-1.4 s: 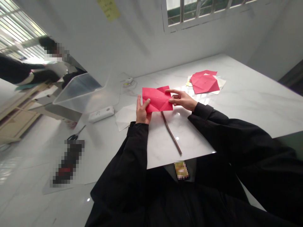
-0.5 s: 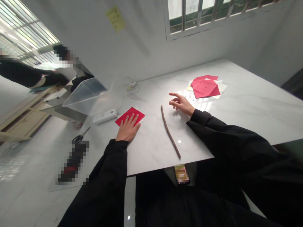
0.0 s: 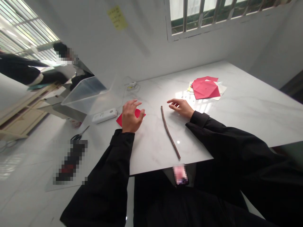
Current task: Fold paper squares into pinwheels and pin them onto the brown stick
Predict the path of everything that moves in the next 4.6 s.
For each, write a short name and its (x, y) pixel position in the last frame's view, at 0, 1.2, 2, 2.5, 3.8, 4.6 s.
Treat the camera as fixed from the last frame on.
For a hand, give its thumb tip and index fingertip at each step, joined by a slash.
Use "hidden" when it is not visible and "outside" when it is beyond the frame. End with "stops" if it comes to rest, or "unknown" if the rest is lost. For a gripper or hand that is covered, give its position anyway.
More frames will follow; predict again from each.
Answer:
creased red paper: (206, 90) (204, 87) (195, 83) (166, 96) (166, 106) (167, 107)
left hand: (144, 110)/(143, 104) (157, 104)/(158, 107) (163, 103)/(162, 105) (164, 102)/(162, 99) (165, 105)/(162, 102) (167, 106)/(163, 104)
right hand: (169, 106)/(167, 104) (200, 94)/(201, 89) (190, 80)/(186, 79) (176, 91)/(177, 96) (169, 105)/(169, 107) (168, 107)/(168, 109)

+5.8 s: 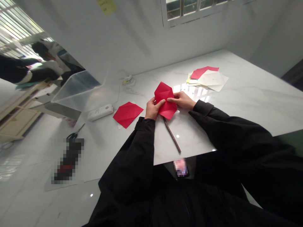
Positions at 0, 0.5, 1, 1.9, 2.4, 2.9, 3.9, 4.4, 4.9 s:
creased red paper: (165, 100) (165, 100) (165, 100) (166, 100) (166, 101) (172, 93) (169, 95) (167, 95) (161, 92)
left hand: (166, 100)/(162, 96) (166, 100)/(162, 96) (166, 99)/(162, 96) (166, 99)/(163, 96) (159, 94)/(157, 99) (165, 105)/(164, 94) (170, 104)/(160, 90) (169, 102)/(165, 96) (164, 98)/(161, 97)
right hand: (165, 100)/(166, 100) (165, 100)/(166, 101) (166, 101)/(166, 102) (165, 102)/(167, 102) (166, 102)/(167, 103) (170, 93)/(170, 94) (168, 99)/(168, 99) (167, 97)/(169, 102) (167, 101)/(168, 102)

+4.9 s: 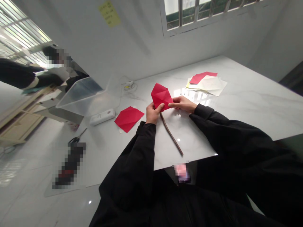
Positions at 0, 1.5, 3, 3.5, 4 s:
creased red paper: (161, 97) (163, 96) (167, 92) (164, 94) (164, 95)
left hand: (165, 103)/(162, 102) (164, 100)/(162, 103) (163, 102)/(159, 102) (169, 105)/(163, 100) (161, 98)/(160, 97)
right hand: (167, 105)/(169, 107) (167, 102)/(170, 105) (169, 97)/(173, 101) (168, 100)/(171, 103) (168, 100)/(170, 104)

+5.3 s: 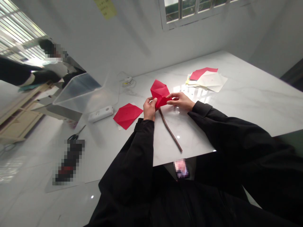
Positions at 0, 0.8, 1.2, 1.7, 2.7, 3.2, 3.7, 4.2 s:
left hand: (157, 97)/(154, 99) (161, 98)/(156, 97) (163, 101)/(158, 97) (164, 101)/(163, 99) (165, 100)/(164, 99) (167, 101)/(164, 99) (168, 101)/(166, 100) (162, 98)/(162, 99)

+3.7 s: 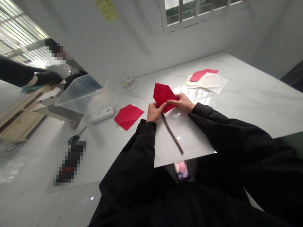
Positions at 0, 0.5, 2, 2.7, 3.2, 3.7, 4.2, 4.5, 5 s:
left hand: (169, 102)/(166, 101) (163, 99)/(163, 100) (159, 97)/(156, 95) (159, 98)/(156, 98) (159, 99)/(156, 98) (167, 103)/(160, 95) (168, 104)/(159, 95) (168, 104)/(162, 96) (167, 103)/(161, 97)
right hand: (166, 101)/(167, 101) (166, 101)/(168, 101) (166, 104)/(168, 105) (166, 105)/(169, 106) (166, 103)/(169, 105) (166, 102)/(168, 104) (166, 103)/(166, 102) (168, 95)/(170, 96) (171, 92)/(171, 92)

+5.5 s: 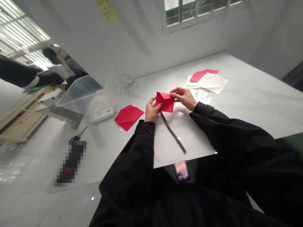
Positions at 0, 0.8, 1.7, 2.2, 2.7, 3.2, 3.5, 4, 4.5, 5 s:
left hand: (165, 103)/(158, 96) (166, 102)/(161, 99) (167, 103)/(164, 99) (167, 103)/(163, 99) (167, 103)/(163, 100) (168, 104)/(165, 101) (169, 105)/(166, 101) (169, 105)/(166, 101) (169, 104)/(166, 100) (167, 103)/(164, 99)
right hand: (169, 93)/(171, 94) (167, 101)/(168, 101) (166, 101)/(167, 101) (166, 102)/(167, 102) (167, 98)/(168, 100) (169, 94)/(170, 96) (169, 93)/(171, 95) (169, 94)/(171, 97) (166, 101)/(169, 103) (166, 101)/(170, 105)

